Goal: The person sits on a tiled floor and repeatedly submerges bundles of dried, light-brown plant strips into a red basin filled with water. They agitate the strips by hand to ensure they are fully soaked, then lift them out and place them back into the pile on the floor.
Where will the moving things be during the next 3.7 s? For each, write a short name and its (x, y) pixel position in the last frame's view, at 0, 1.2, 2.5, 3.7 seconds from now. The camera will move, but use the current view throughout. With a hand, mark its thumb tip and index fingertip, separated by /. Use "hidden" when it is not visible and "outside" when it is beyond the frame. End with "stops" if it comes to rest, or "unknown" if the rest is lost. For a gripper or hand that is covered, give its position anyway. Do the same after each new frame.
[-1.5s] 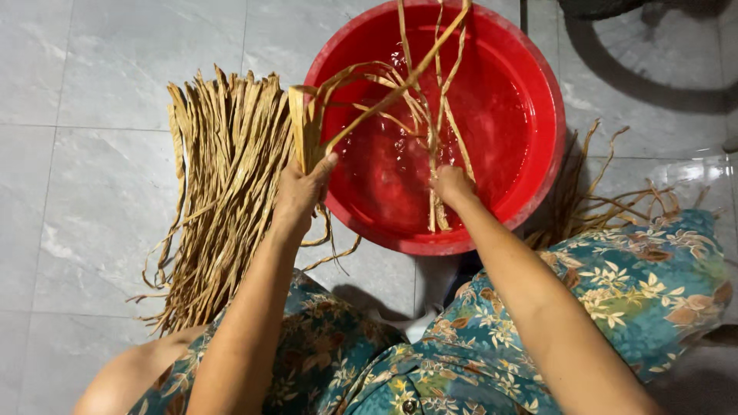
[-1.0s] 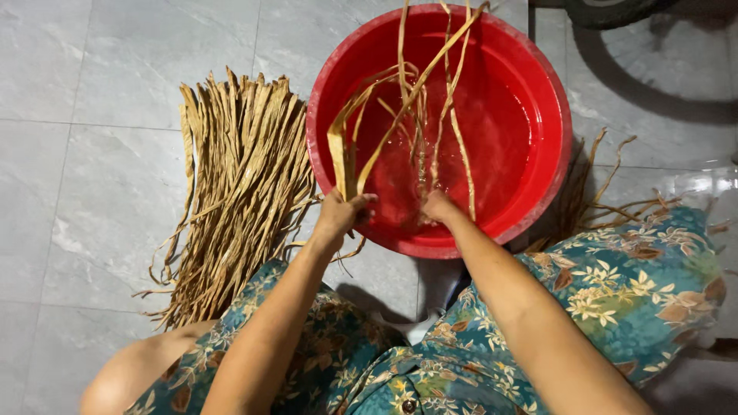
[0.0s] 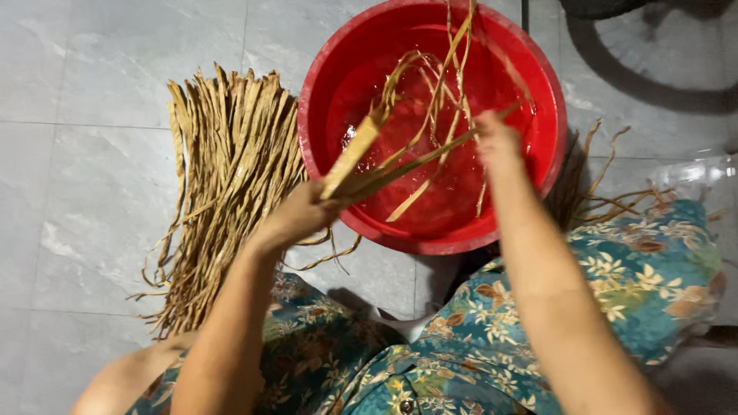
bundle of dried light-brown plant strips: (386, 144) (377, 117) (341, 110) (330, 112)
left hand: (334, 202)/(338, 196) (371, 178)/(367, 171) (333, 165)/(335, 166) (253, 181)/(261, 177)
right hand: (487, 114)/(482, 121) (386, 157)/(386, 162) (432, 169)/(436, 175) (527, 113)/(515, 112)

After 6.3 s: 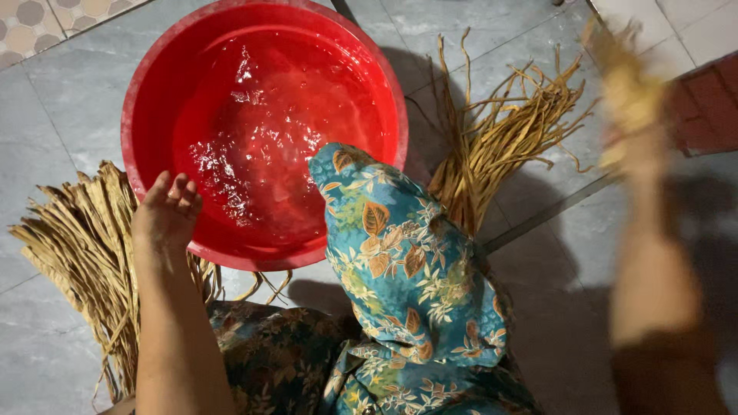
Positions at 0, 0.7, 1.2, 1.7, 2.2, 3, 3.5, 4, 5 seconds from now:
bundle of dried light-brown plant strips: (628, 92) (525, 114) hidden hidden hidden hidden hidden hidden hidden
bundle of dried light-brown plant strips: hidden hidden hidden (206, 256) (125, 267) (58, 269) (285, 137) (261, 144) (266, 144)
left hand: (161, 180)/(167, 175) (58, 265)/(63, 259) (188, 297)/(174, 299) (209, 281)/(210, 285) (138, 298)/(138, 293) (147, 232)/(128, 237) (205, 177)/(184, 148) (253, 211)/(247, 203) (265, 215)/(262, 206)
right hand: (615, 107)/(613, 103) (508, 228)/(471, 208) (335, 66)/(312, 30) (364, 145)/(345, 118) (367, 132)/(349, 110) (221, 236)/(137, 150) (362, 100)/(372, 107) (309, 190)/(314, 153) (283, 177)/(284, 155)

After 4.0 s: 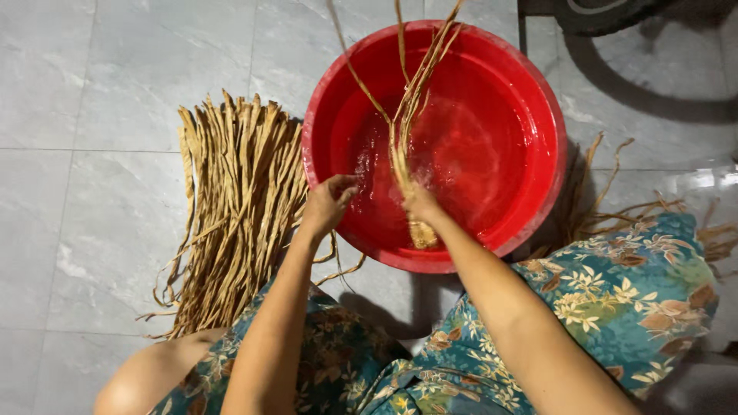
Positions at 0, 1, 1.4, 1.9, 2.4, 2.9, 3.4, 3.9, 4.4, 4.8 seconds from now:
bundle of dried light-brown plant strips: (404, 144) (411, 147) (414, 150) (412, 148) (426, 155) (425, 162) (429, 166) (426, 171) (435, 163) (430, 156)
left hand: (354, 190)/(352, 180) (361, 199)/(362, 190) (364, 203)/(363, 196) (361, 205)/(356, 189) (361, 205)/(354, 191) (369, 190)/(372, 189) (359, 221)/(364, 227) (307, 184)/(316, 194) (353, 200)/(356, 205) (368, 194)/(360, 193)
right hand: (399, 198)/(419, 170) (388, 176)/(397, 158) (368, 193)/(367, 188) (359, 191)/(357, 172) (357, 196)/(352, 206) (366, 182)/(363, 183) (474, 133)/(470, 134) (436, 156)/(431, 166) (408, 201)/(410, 202) (380, 174)/(378, 175)

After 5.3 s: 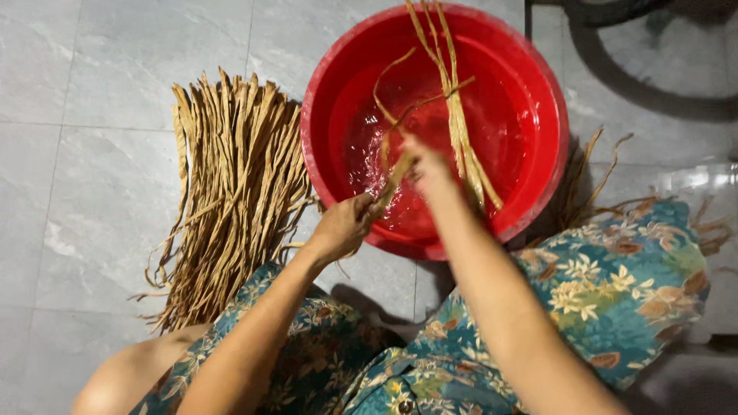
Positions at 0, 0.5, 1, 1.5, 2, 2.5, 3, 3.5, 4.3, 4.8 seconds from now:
bundle of dried light-brown plant strips: (432, 144) (419, 134) (426, 151) (422, 127) (412, 139) (403, 142) (391, 154) (405, 144) (417, 163) (375, 146)
left hand: (376, 204)/(369, 213) (328, 196)/(331, 208) (353, 205)/(354, 228) (275, 149)/(294, 159) (349, 184)/(352, 193) (370, 189)/(374, 202) (282, 201)/(294, 221) (352, 186)/(357, 192) (383, 215)/(386, 211) (300, 201)/(317, 198)
right hand: (405, 140)/(401, 137) (471, 118)/(444, 133) (437, 134)/(432, 141) (446, 176)/(458, 181) (421, 167)/(419, 170) (388, 162)/(382, 165) (518, 111)/(506, 119) (424, 187)/(423, 181) (442, 139)/(433, 147) (481, 113)/(437, 123)

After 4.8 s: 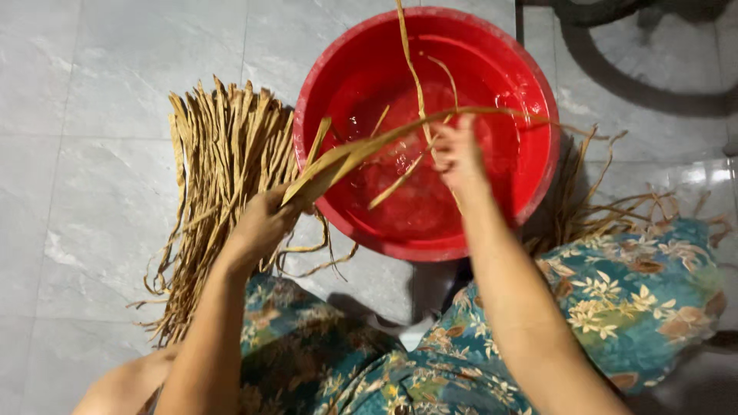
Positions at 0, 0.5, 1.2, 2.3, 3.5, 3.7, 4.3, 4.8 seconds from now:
bundle of dried light-brown plant strips: (369, 150) (362, 170) (366, 145) (317, 148) (371, 159) (351, 162) (342, 128) (387, 155)
left hand: (295, 206)/(312, 203) (282, 202)/(292, 215) (347, 190)/(342, 197) (247, 194)/(263, 199) (334, 209)/(340, 195) (281, 212)/(293, 198) (254, 164)/(274, 184) (382, 214)/(379, 219)
right hand: (475, 115)/(431, 126) (471, 127)/(458, 142) (424, 177)/(422, 183) (514, 124)/(504, 126) (453, 134)/(446, 141) (495, 121)/(490, 129) (510, 134)/(493, 146) (359, 184)/(361, 185)

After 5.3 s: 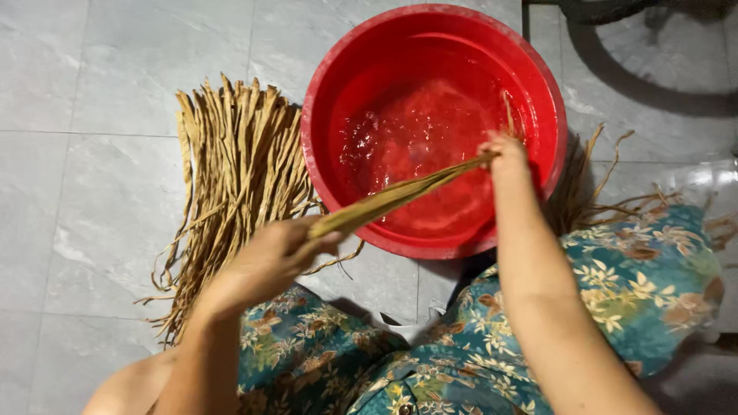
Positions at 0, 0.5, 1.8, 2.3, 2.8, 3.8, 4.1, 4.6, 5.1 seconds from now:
bundle of dried light-brown plant strips: (392, 198) (315, 149) (395, 136) (404, 172) (386, 160) (377, 176) (382, 168) (377, 174) (387, 191)
left hand: (331, 241)/(334, 248) (255, 195)/(267, 203) (379, 143)/(395, 139) (398, 192)/(404, 200) (379, 180)/(384, 185) (375, 181)/(371, 182) (371, 178)/(377, 185) (359, 170)/(363, 179) (377, 189)/(383, 187)
right hand: (494, 133)/(491, 131) (453, 144)/(461, 160) (393, 152)/(383, 142) (414, 142)/(407, 156) (391, 152)/(387, 162) (447, 128)/(430, 139) (409, 147)/(401, 141) (398, 158)/(393, 155) (487, 126)/(472, 133)

